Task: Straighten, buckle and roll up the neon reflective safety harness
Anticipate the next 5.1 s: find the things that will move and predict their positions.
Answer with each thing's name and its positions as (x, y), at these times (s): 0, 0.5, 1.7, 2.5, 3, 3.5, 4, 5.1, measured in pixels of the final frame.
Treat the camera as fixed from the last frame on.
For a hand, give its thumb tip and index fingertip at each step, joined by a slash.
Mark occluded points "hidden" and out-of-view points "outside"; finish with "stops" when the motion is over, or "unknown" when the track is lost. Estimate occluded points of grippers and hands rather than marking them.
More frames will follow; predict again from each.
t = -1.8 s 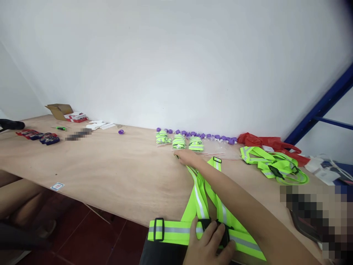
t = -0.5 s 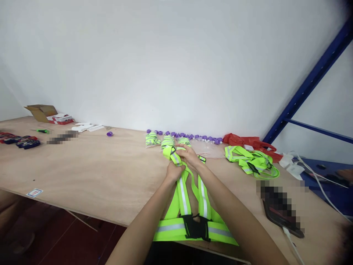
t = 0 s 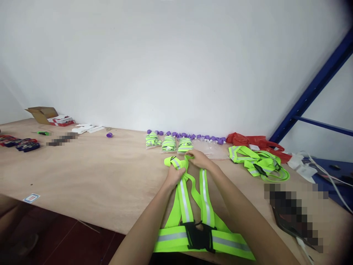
left hand: (187, 168)/(185, 166) (176, 159)/(171, 165) (171, 147)/(174, 149) (170, 147)/(168, 150) (174, 153)/(171, 151) (173, 140)/(174, 145) (177, 148)/(177, 144) (167, 150)/(168, 146)
right hand: (190, 160)/(184, 156) (194, 153)/(193, 152) (184, 172)/(178, 165) (182, 172)/(179, 167) (186, 169)/(183, 169) (188, 166)/(186, 163) (188, 167)/(187, 165) (186, 171)/(186, 169)

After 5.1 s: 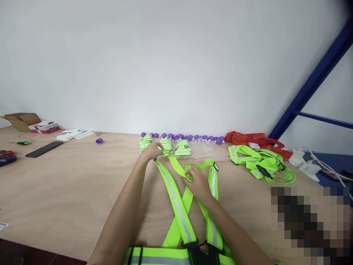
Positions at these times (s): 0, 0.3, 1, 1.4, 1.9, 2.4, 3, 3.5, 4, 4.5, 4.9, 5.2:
neon yellow reflective safety harness: (190, 215) (192, 215) (197, 216) (198, 213) (198, 219) (196, 218) (189, 209) (196, 220) (197, 217) (197, 219) (197, 222) (198, 224)
left hand: (162, 155)/(164, 151) (170, 141)/(170, 141) (176, 158)/(176, 150) (224, 233)/(216, 196) outside/(238, 251) outside outside/(208, 244) outside/(215, 259) outside outside/(189, 239) outside/(146, 247) outside/(144, 238)
right hand: (185, 178)/(185, 176) (182, 176)/(182, 175) (213, 166)/(210, 158) (214, 164)/(209, 157) (212, 163)/(210, 162) (203, 155)/(200, 151) (208, 150)/(206, 148) (205, 156)/(203, 154) (207, 151)/(205, 148) (209, 164)/(206, 153) outside/(269, 247) outside

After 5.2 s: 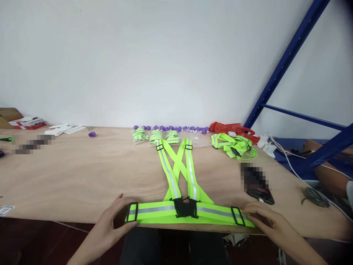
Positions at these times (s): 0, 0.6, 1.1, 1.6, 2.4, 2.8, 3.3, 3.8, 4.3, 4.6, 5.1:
left hand: (135, 219)/(141, 202) (139, 210)/(141, 196) (153, 192)/(154, 181) (147, 194)/(147, 182) (226, 212)/(224, 191) (184, 220)/(198, 216) (188, 222)/(194, 224) (213, 254)/(217, 222) (214, 258)/(214, 221) (207, 250)/(211, 218) (197, 228)/(208, 214)
right hand: (247, 214)/(243, 213) (191, 220)/(182, 211) (191, 219)/(182, 211) (191, 220)/(182, 212) (194, 228)/(185, 216) (208, 224)/(202, 218) (213, 223)/(203, 204) (220, 229)/(210, 201) (239, 226)/(226, 207) (238, 218)/(227, 199) (240, 219)/(229, 199)

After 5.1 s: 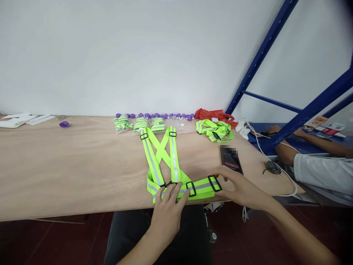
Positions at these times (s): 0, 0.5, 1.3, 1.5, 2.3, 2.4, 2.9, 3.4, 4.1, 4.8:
neon yellow reflective safety harness: (167, 171) (167, 172) (164, 167) (163, 168) (167, 167) (167, 167) (167, 170) (170, 175) (163, 180) (165, 170)
left hand: (180, 203)/(189, 190) (185, 208)/(190, 189) (184, 212)/(185, 197) (189, 211)/(182, 195) (176, 225)/(186, 225) (163, 210)/(173, 204) (161, 196)/(163, 197) (158, 193)/(165, 178) (151, 205)/(161, 190) (157, 174)/(159, 177)
right hand: (215, 190)/(207, 176) (219, 182)/(213, 166) (159, 202)/(154, 184) (159, 197)/(155, 179) (161, 204)/(154, 185) (162, 201)/(155, 190) (176, 188)/(172, 186) (177, 205)/(174, 190) (181, 205)/(169, 191) (176, 181)/(174, 169)

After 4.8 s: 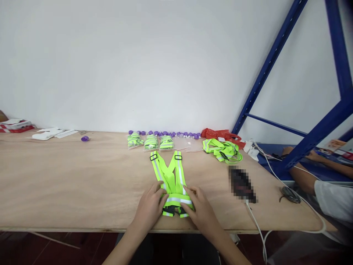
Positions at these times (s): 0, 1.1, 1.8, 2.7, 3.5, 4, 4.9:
neon yellow reflective safety harness: (173, 188) (175, 201) (176, 194) (178, 204) (179, 193) (179, 217) (179, 196)
left hand: (166, 192)/(167, 196) (165, 230)/(173, 211) (172, 201)/(173, 201) (169, 226)/(175, 210) (171, 194)/(172, 189) (165, 239)/(174, 211) (172, 191)/(170, 190)
right hand: (184, 201)/(182, 187) (192, 225)/(184, 214) (189, 198)/(186, 199) (191, 226)/(188, 212) (189, 195)/(188, 186) (196, 236)/(184, 214) (185, 192)/(187, 191)

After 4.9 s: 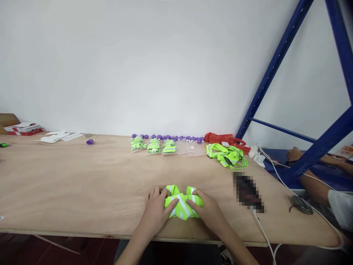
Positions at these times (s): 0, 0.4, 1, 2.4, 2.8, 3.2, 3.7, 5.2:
left hand: (175, 198)/(172, 197) (174, 189)/(168, 187) (178, 194)/(179, 192) (183, 205)/(187, 196) (184, 205)/(189, 196) (184, 205)/(188, 197) (184, 204)/(188, 195) (175, 189)/(178, 189)
right hand: (188, 199)/(190, 198) (186, 191)/(188, 189) (188, 190)/(191, 193) (186, 206)/(178, 192) (185, 205)/(179, 194) (183, 206)/(180, 191) (187, 204)/(181, 188) (188, 207)/(180, 194)

